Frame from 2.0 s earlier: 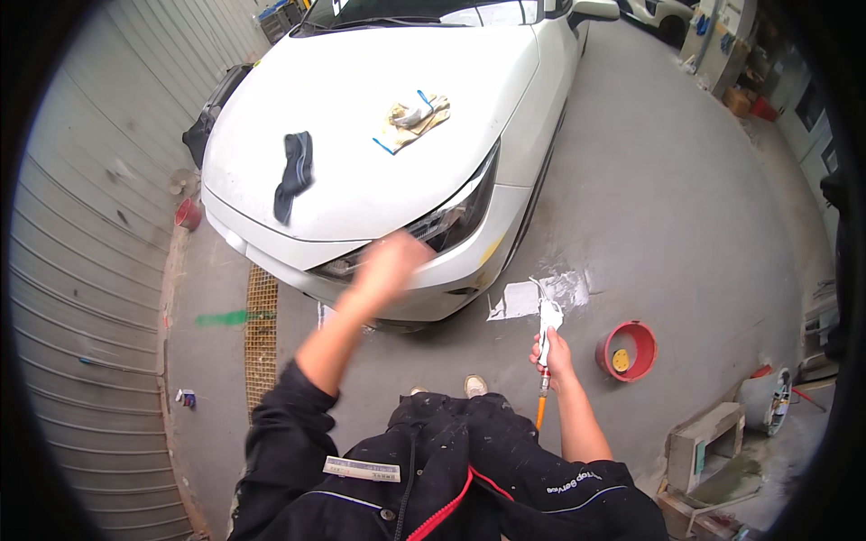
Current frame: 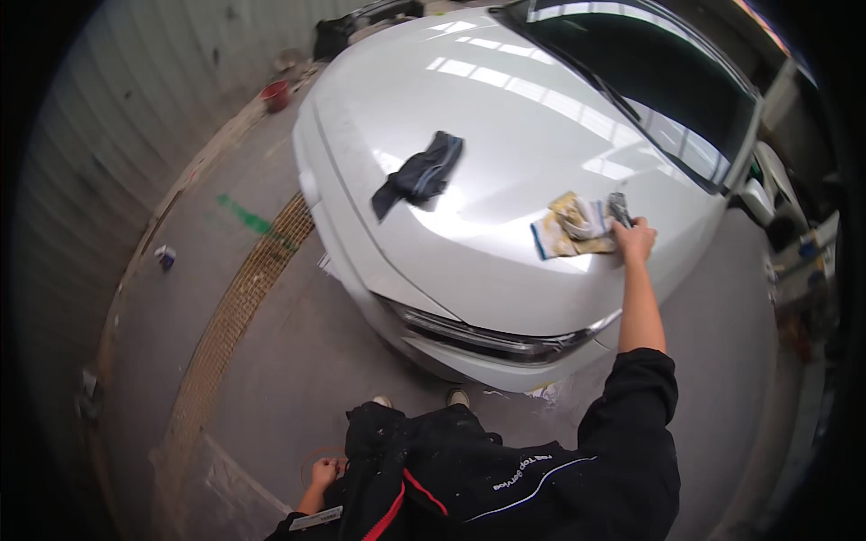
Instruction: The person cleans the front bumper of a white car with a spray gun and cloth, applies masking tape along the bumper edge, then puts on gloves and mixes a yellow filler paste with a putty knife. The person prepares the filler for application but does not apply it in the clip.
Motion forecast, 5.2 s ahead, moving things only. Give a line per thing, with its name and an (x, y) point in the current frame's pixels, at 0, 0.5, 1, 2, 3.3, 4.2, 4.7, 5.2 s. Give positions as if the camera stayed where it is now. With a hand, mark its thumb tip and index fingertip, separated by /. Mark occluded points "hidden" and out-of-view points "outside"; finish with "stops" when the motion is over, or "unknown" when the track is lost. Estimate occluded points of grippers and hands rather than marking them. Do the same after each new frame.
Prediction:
roll of yellow-green masking tape: hidden (438, 15) (438, 15) (438, 15) (293, 79) (250, 164) (311, 266) (367, 286)
left hand: (337, 458)/(336, 459) (320, 444)/(319, 443) (250, 294)/(252, 297) (252, 144)/(253, 148) (290, 82)/(298, 83) (255, 165)/(255, 164) (302, 168)/(302, 167) (315, 163)/(316, 162)
right hand: (609, 225)/(630, 224) (615, 177)/(638, 176) (493, 113)/(509, 115) (410, 37)/(419, 37) (288, 79)/(291, 80) (244, 178)/(254, 176) (293, 213)/(300, 210) (303, 197)/(310, 194)

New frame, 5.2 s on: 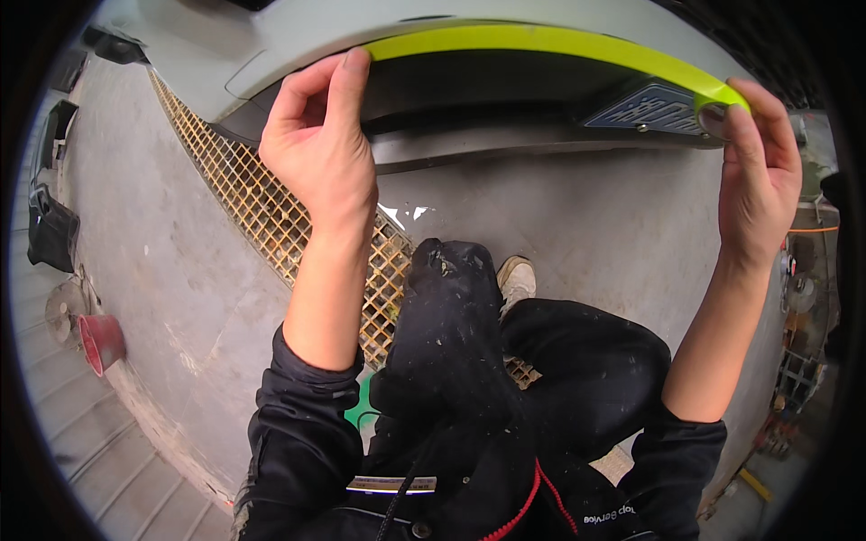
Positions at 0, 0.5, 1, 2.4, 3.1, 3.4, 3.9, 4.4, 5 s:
roll of yellow-green masking tape: (719, 111) (727, 116) (768, 175) (756, 275) (751, 132) (738, 112) (726, 91) (749, 124) (682, 84)
left hand: (358, 57)/(347, 55) (346, 53)/(323, 64) (349, 50)/(331, 54) (343, 84)/(407, 85) (346, 77)/(334, 75) (332, 63)/(325, 64) (316, 71)/(308, 76) (368, 102)/(359, 56) (379, 97)/(366, 43)
right hand: (737, 110)/(729, 75) (746, 118)/(738, 79) (791, 194)/(774, 132) (733, 329)/(753, 305) (755, 154)/(754, 94) (742, 117)/(733, 60) (723, 83)/(714, 40) (758, 161)/(754, 87) (685, 76)/(672, 44)

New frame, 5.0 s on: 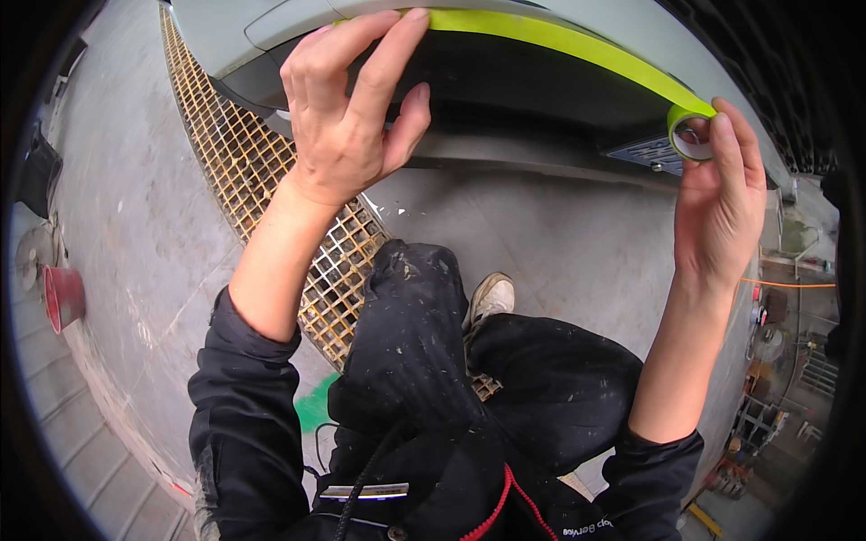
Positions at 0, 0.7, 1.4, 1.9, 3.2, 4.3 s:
roll of yellow-green masking tape: (694, 131) (665, 119) (681, 159) (732, 169) (727, 152) (715, 159)
left hand: (413, 78)/(427, 13) (438, 90)/(493, 22) (456, 91)/(542, 36) (447, 92)/(537, 35) (492, 101)/(583, 53) (662, 157)/(695, 127)
right hand: (726, 130)/(718, 98) (693, 109)/(682, 86) (705, 162)/(698, 111) (732, 145)/(730, 149) (738, 128)/(733, 137) (716, 139)/(724, 135)

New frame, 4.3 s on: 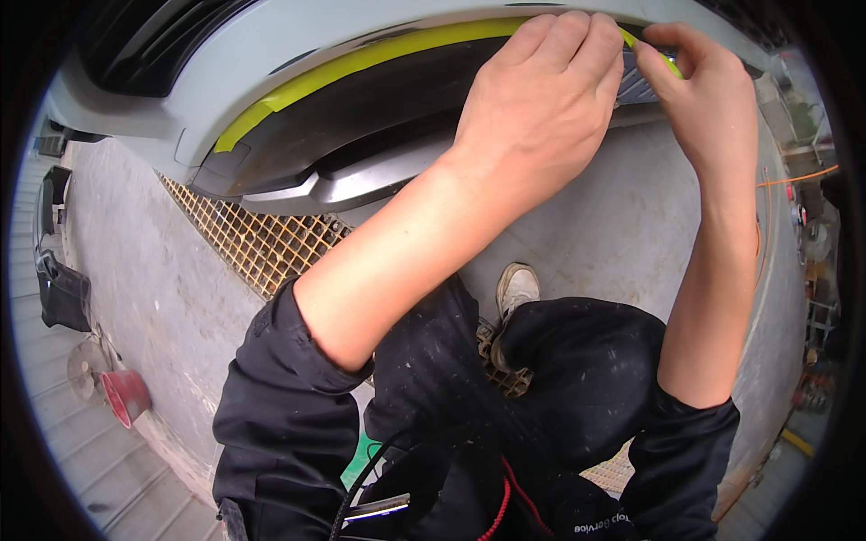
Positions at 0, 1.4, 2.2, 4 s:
roll of yellow-green masking tape: (659, 64) (664, 96) (643, 66) (585, 352)
left hand: (589, 91)/(609, 38) (268, 158)/(265, 162) (248, 136)/(223, 132) (659, 413)/(655, 388)
right hand: (647, 40)/(658, 31) (651, 109)/(656, 59) (604, 44)/(611, 31) (687, 360)/(672, 285)

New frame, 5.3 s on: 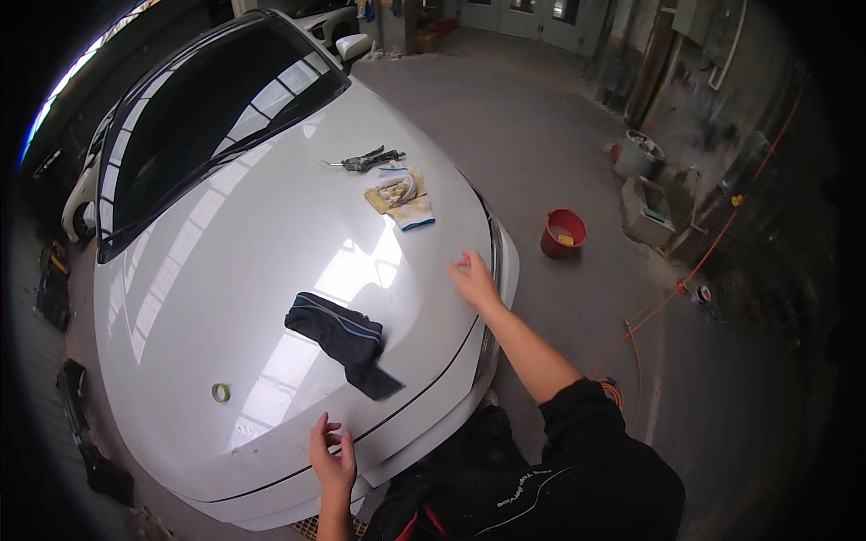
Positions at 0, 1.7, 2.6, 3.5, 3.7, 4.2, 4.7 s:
white work glove with blue cuff: (394, 184) outside outside hidden hidden hidden outside
white work glove with blue cuff: (411, 212) outside hidden hidden hidden hidden outside
yellow-stained putty scraper: (383, 200) outside hidden outside hidden outside outside
left hand: (345, 435)/(325, 415) outside unknown
right hand: (444, 265)/(462, 252) outside unknown

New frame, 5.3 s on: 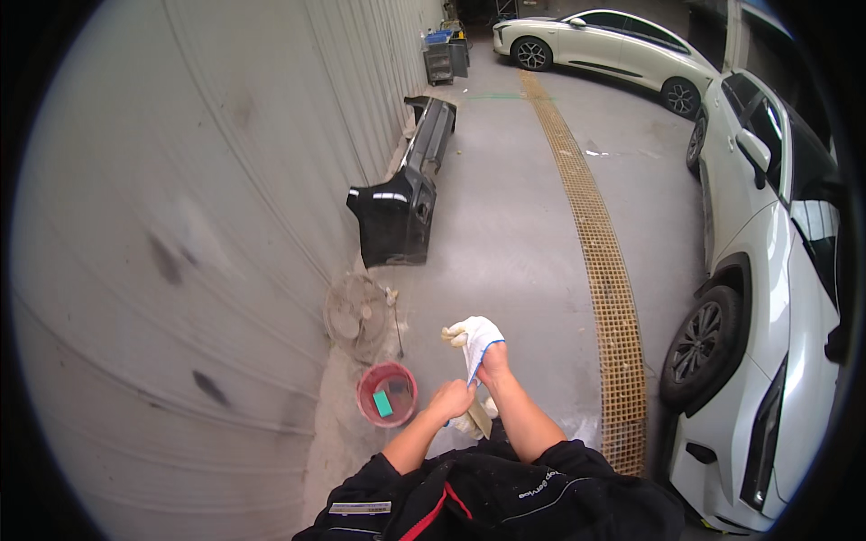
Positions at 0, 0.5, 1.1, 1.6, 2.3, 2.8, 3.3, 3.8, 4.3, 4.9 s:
white work glove with blue cuff: (474, 339) (491, 258) (489, 153) (481, 114) (517, 99) (499, 102) (490, 84) (510, 74) (518, 65) (532, 60)
white work glove with blue cuff: (467, 423) (475, 317) hidden hidden hidden (482, 98) (478, 76) (502, 71) (514, 64) (536, 61)
yellow-stained putty scraper: (480, 419) (489, 300) (491, 193) (497, 153) (502, 115) (489, 99) (489, 86) (507, 76) (517, 67) (528, 61)
left hand: (476, 384)/(463, 395) (501, 279)/(492, 292) (484, 174)/(487, 184) (481, 140)/(476, 150) (501, 110)/(499, 118) (488, 94)/(489, 95) (483, 75)/(485, 78) (504, 67)/(506, 70) (511, 63)/(511, 64) (528, 62)/(528, 62)
right hand: (472, 330)/(459, 328) (481, 249)/(476, 250) (501, 128)/(483, 131) (494, 96)/(478, 97) (517, 90)/(513, 94) (494, 96)/(490, 104) (482, 78)/(482, 84) (501, 71)/(500, 73) (510, 61)/(509, 65) (527, 55)/(528, 60)

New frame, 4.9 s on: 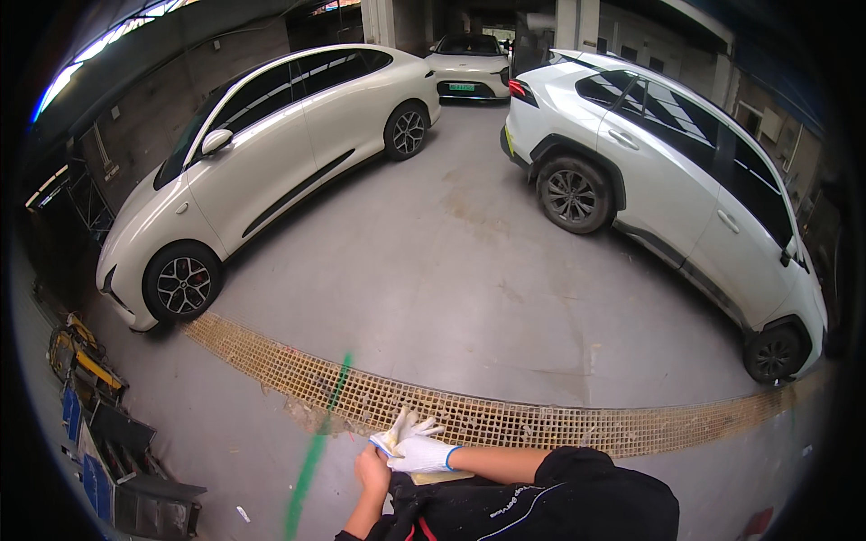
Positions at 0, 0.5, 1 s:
white work glove with blue cuff: (421, 454) (366, 406) (337, 393)
white work glove with blue cuff: (402, 431) (322, 369) (309, 366)
yellow-stained putty scraper: (441, 476) (375, 430) (352, 415)
left hand: (378, 450)/(376, 448) (315, 366)/(327, 354) (317, 340)/(333, 349)
right hand: (390, 463)/(403, 462) (333, 410)/(350, 414) (304, 402)/(323, 407)

